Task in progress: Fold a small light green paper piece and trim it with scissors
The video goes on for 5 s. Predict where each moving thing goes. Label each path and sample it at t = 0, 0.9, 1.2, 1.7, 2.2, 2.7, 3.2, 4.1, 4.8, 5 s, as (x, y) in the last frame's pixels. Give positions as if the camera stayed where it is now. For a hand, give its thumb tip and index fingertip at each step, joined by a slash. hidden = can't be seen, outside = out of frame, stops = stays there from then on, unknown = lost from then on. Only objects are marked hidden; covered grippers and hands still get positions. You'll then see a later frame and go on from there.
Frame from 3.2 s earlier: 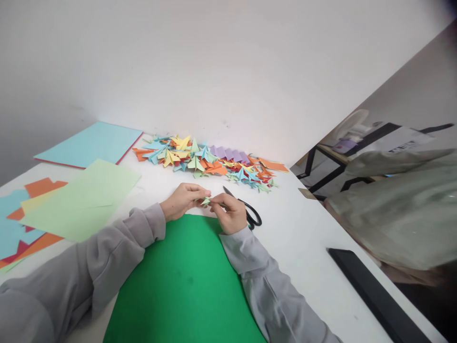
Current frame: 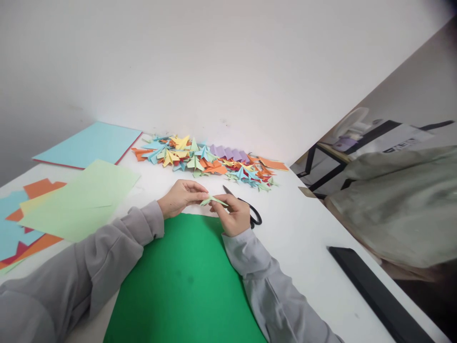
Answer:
left hand: (209, 197)/(207, 194) (208, 197)/(207, 193) (209, 197)/(208, 195) (210, 199)/(209, 199) (210, 201)/(209, 202) (212, 202)/(211, 202) (211, 201)/(210, 202) stops

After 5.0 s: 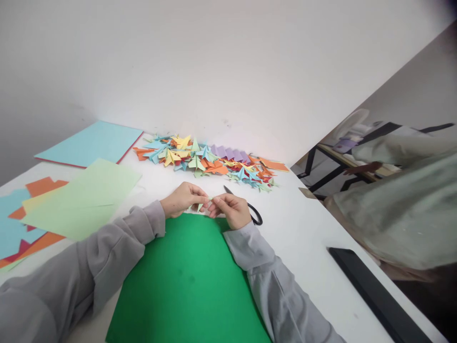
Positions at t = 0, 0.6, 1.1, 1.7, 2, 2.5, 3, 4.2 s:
left hand: (210, 202)/(209, 204) (212, 192)/(211, 191) (213, 192)/(213, 193) (212, 191)/(210, 195) (210, 188)/(210, 193) (207, 185)/(210, 192) (212, 191)/(209, 197) (212, 194)/(209, 193)

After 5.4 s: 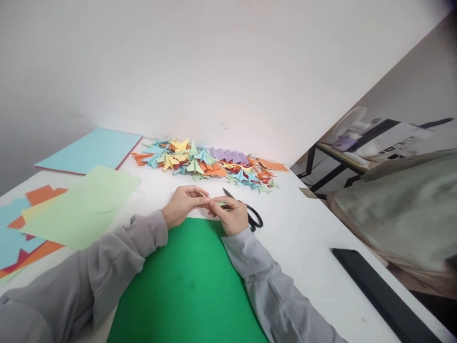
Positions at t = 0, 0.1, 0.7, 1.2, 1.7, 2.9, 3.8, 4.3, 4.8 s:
left hand: (211, 200)/(208, 196) (211, 200)/(207, 197) (204, 190)/(206, 187) (208, 195)/(206, 192) (208, 197)/(207, 188) (210, 201)/(209, 189) (211, 203)/(210, 198) stops

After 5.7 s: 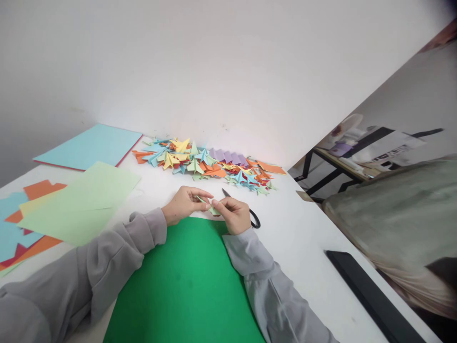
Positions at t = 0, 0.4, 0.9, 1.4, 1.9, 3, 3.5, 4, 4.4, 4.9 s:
small light green folded paper star: (212, 206) (212, 206) (213, 206) (207, 200) stops
left hand: (212, 208)/(214, 198) (213, 208)/(214, 197) (214, 204)/(214, 195) (213, 204)/(212, 192) (212, 206)/(212, 196) (208, 205)/(211, 194) (209, 204)/(211, 192) (209, 200)/(209, 189) (212, 204)/(210, 193) (209, 200)/(207, 190)
right hand: (213, 201)/(215, 211) (214, 200)/(215, 211) (218, 195)/(216, 208) (212, 200)/(212, 205) (210, 202)/(212, 207) (206, 206)/(209, 209) (207, 207)/(211, 209) (212, 201)/(212, 205) (213, 200)/(210, 207) (224, 193)/(219, 199)

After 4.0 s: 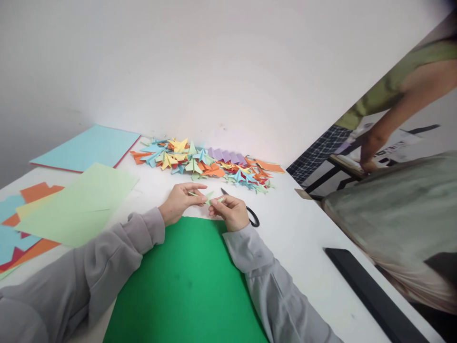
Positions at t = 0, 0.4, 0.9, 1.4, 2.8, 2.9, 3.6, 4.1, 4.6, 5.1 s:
right hand: (211, 201)/(211, 204) (212, 199)/(209, 206) (222, 193)/(218, 198) (218, 200)/(219, 199) (215, 205)/(209, 203) (220, 201)/(216, 199) (210, 204)/(211, 202) (208, 203)/(209, 206) stops

